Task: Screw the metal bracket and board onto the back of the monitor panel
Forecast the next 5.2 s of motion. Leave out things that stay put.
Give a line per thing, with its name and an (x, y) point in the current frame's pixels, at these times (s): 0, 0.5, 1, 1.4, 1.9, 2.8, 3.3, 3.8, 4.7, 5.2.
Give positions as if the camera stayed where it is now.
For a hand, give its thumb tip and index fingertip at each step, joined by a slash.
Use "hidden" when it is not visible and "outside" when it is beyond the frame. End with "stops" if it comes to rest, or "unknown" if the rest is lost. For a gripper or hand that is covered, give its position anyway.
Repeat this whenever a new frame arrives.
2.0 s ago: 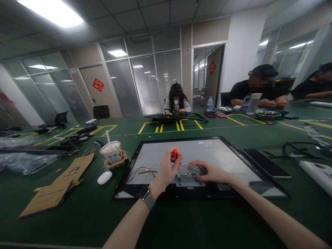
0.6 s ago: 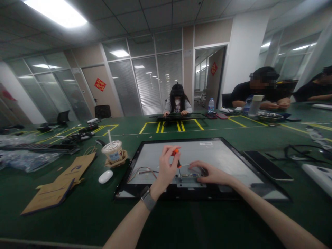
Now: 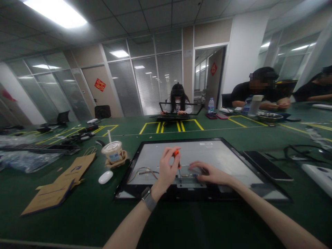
left hand: (178, 154)/(181, 149) (176, 153)/(181, 148) (176, 153)/(181, 149) (176, 150)/(179, 153) (173, 148)/(178, 147) (175, 152)/(180, 152) (176, 152)/(179, 152) (178, 152)/(178, 153) (174, 150)/(178, 148) (175, 150)/(179, 150)
right hand: (197, 179)/(189, 170) (195, 172)/(189, 170) (193, 167)/(188, 167) stops

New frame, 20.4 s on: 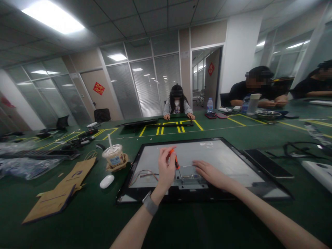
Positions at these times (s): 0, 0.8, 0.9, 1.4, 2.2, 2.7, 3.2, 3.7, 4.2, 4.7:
orange and black screwdriver: (177, 165) (179, 166) (179, 166) (178, 166) (179, 166) (179, 166) (178, 165) (185, 166) (189, 167) (205, 168)
left hand: (174, 152)/(176, 148) (178, 153)/(181, 153) (177, 152)/(181, 152) (175, 151)/(181, 150) (176, 153)/(181, 150) (179, 157)/(183, 151) (178, 160)/(180, 149) (182, 159)/(177, 153) (185, 161)/(180, 155) (209, 162)/(210, 159)

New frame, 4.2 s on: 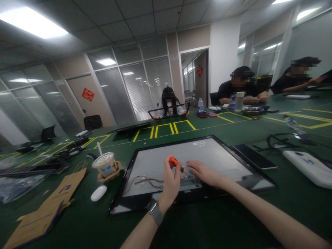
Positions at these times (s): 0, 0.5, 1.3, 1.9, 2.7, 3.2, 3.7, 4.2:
orange and black screwdriver: (182, 169) (197, 168) (186, 168) stops
left hand: (178, 163)/(173, 157) (199, 162)/(201, 158) (180, 159)/(184, 150) (187, 162)/(189, 154) (184, 160)/(188, 152) stops

